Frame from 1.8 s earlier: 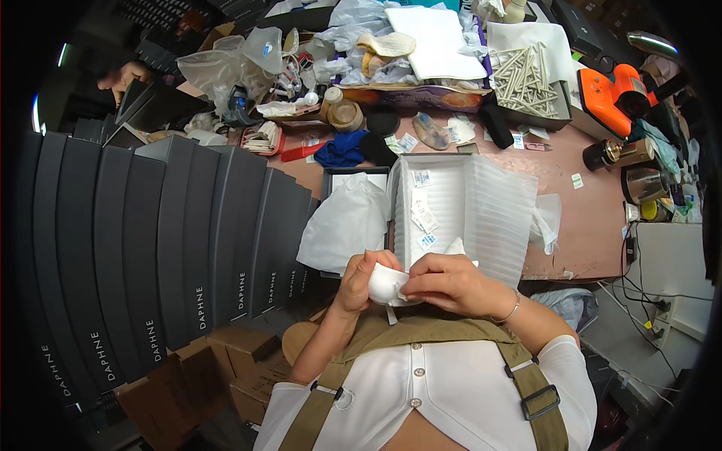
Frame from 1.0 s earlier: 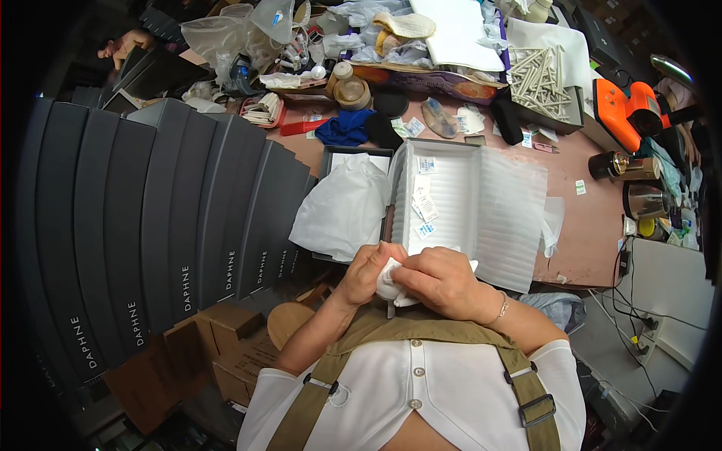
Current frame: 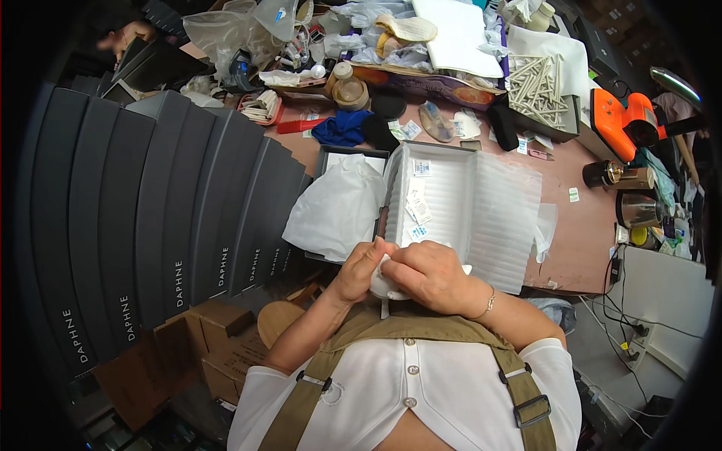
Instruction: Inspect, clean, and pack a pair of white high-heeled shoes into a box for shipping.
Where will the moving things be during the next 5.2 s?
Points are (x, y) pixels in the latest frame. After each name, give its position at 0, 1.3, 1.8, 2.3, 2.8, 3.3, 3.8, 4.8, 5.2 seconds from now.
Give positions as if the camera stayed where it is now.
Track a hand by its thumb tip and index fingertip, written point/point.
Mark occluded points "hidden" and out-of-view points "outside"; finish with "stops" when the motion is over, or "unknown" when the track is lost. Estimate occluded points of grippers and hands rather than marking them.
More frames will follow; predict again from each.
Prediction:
white high-heeled shoe: (386, 282) (381, 281) (385, 282) (384, 282) (385, 281) (386, 279) (403, 279) (398, 242) (420, 218)
white cleaning cloth: (463, 271) (439, 243) (440, 245) (439, 244) (425, 233) (436, 239) (442, 270) (439, 116) (453, 121)
left hand: (377, 233)/(399, 271) (368, 236)/(391, 267) (375, 240)/(396, 271) (372, 234)/(394, 270) (372, 231)/(398, 266) (365, 237)/(396, 266) (360, 230)/(386, 269) (316, 217)/(347, 252) (346, 185)/(387, 221)
right hand: (402, 281)/(392, 270) (394, 286)/(384, 274) (413, 294)/(398, 282) (410, 293)/(399, 281) (401, 282)/(389, 272) (413, 292)/(400, 282) (442, 261)/(441, 256) (454, 105)/(455, 95) (502, 140)/(510, 138)

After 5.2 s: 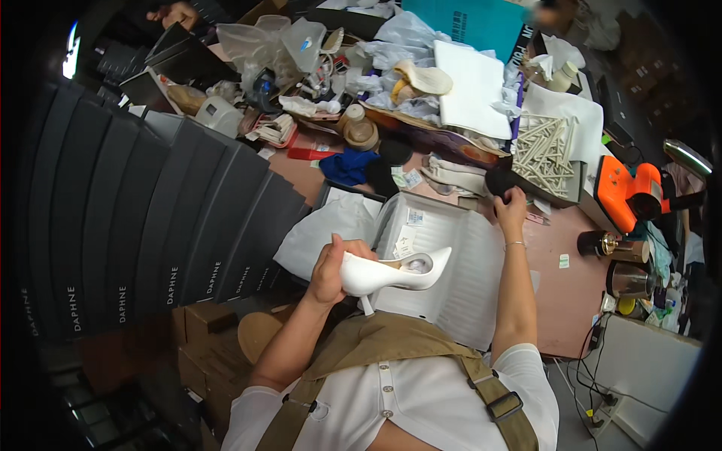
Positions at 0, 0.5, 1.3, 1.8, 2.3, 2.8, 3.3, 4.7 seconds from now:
white high-heeled shoe: (393, 274) (376, 295) (349, 295) (370, 256) (365, 251) (383, 254) (351, 240) (325, 222)
black oval sponge: (500, 183) (414, 256) (387, 291) (392, 309) (422, 289) (474, 183) (487, 196) (487, 195)
translucent white shoe bag: (524, 293) (524, 293) (524, 293) (524, 293) (524, 293) hidden hidden (547, 276)
left hand: (329, 234)/(363, 271) (327, 244)/(365, 279) (291, 243)/(324, 219) (352, 260)/(378, 256) (349, 263)/(363, 248) (364, 271)/(378, 258) (324, 253)/(353, 245) (455, 303)/(458, 280)
right hand: (499, 198)/(506, 196) (423, 278)/(414, 255) (362, 317)/(366, 274) (397, 319)/(371, 307) (412, 300)/(425, 267) (476, 201)/(477, 176) (487, 214)/(495, 197) (540, 297)/(538, 289)

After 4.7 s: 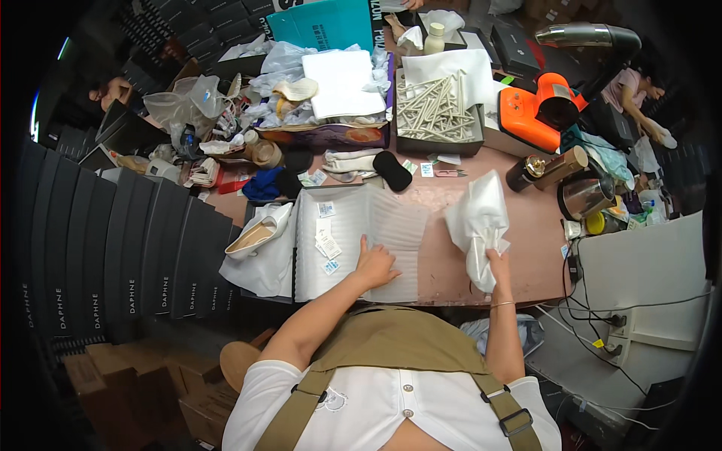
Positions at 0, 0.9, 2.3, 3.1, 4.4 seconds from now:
white high-heeled shoe: (485, 229) (288, 229) (398, 213) (308, 233) (319, 279)
translucent white shoe bag: (478, 223) (280, 229) (331, 232) (318, 233) (318, 233)
crumpled tissue paper ball: hidden hidden hidden (313, 216) (341, 212)
left hand: (393, 279)/(391, 257) (250, 212)/(258, 202) (328, 284)/(330, 272) (282, 213)/(320, 215) (291, 257)/(320, 256)
right hand: (482, 247)/(479, 241) (332, 252)/(346, 230) (401, 266)/(418, 242) (391, 148)/(400, 128) (311, 267)/(312, 259)

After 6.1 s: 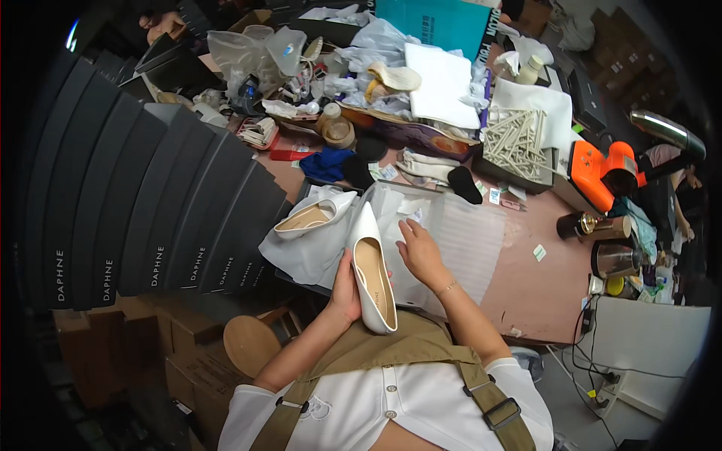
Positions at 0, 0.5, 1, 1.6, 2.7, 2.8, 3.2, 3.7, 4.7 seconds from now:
white high-heeled shoe: (371, 268) (364, 275) (360, 297) (370, 288) (362, 296) (354, 297) (343, 296) (356, 276) (356, 278)
curved white toe insert: (410, 205) (410, 205) (410, 205) (410, 205) (410, 205) (410, 205) (410, 205) (408, 202) (351, 261)
left hand: (345, 247)/(378, 249) (333, 239)/(354, 238) (341, 234)/(349, 232) (354, 225)/(363, 231) (338, 223)/(352, 228) (330, 223)/(343, 227) (310, 274)/(345, 271) (325, 249)/(365, 255) (332, 258)/(365, 260)
right hand: (396, 243)/(398, 230) (341, 250)/(349, 251) (341, 285)/(339, 285) (358, 255)/(364, 250) (334, 278)/(346, 271) (325, 281)/(336, 274) (330, 302)/(333, 291) (418, 211)/(415, 207) (368, 265)/(372, 260)

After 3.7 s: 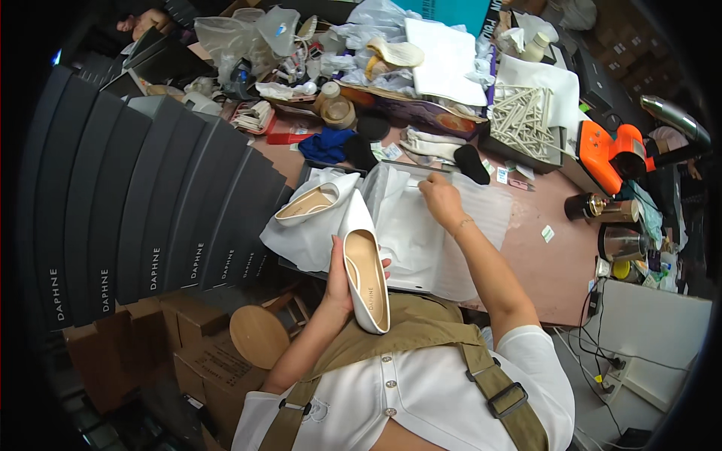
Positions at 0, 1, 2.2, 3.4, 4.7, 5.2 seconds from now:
white high-heeled shoe: (364, 263) (364, 265) (368, 265) (365, 259) (385, 256) (392, 258)
crumpled tissue paper ball: (420, 198) (420, 198) (420, 198) (411, 222) (380, 248) hidden
curved white toe insert: (415, 183) (358, 247) (362, 238) (359, 240) (380, 228) (392, 230)
left hand: (331, 236)/(372, 240) (339, 246)/(373, 245) (363, 248)/(355, 225) (352, 239)/(349, 225) (352, 225)/(372, 213) (385, 242)/(383, 217)
right hand: (426, 192)/(422, 188) (377, 252)/(381, 246) (378, 249)/(378, 240) (414, 227)/(416, 220) (384, 259)/(389, 246) (391, 230)/(405, 194)

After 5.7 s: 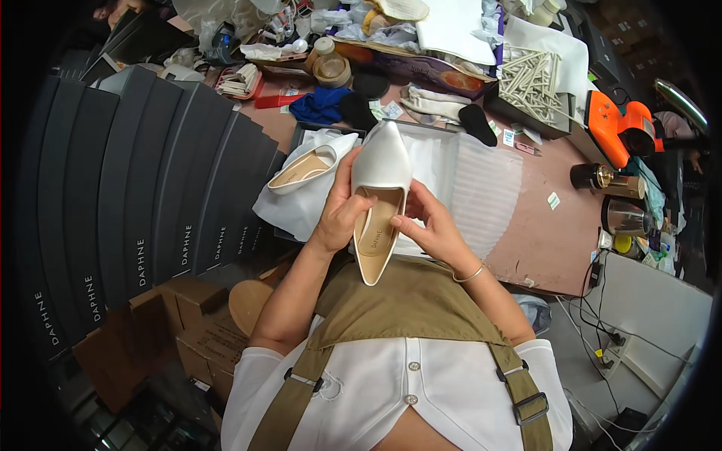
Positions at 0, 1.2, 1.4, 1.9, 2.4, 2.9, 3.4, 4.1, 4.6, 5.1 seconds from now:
white high-heeled shoe: (310, 166) (322, 182) (354, 190) (370, 218) (365, 216) (360, 219) (360, 218) (306, 175) stops
white high-heeled shoe: (379, 203) (418, 186) (399, 194) (413, 221) (408, 222) (404, 225) (408, 224) (384, 225) (383, 226) (375, 216)
left hand: (368, 199)/(366, 150) (306, 182)/(312, 169) (333, 195)/(343, 179) (354, 227)/(363, 212) (351, 230)/(356, 211) (340, 236)/(339, 216) (343, 237)/(339, 216) (390, 182)/(360, 145) (396, 205)/(359, 144) (359, 158)/(371, 153)
right hand: (394, 219)/(401, 177) (429, 193)/(429, 172) (413, 203)/(416, 174) (426, 225)/(429, 201) (423, 233)/(437, 198) (424, 236)/(433, 201) (424, 235)/(433, 200) (399, 236)/(407, 198) (399, 238)/(405, 200) (437, 153)/(433, 147)

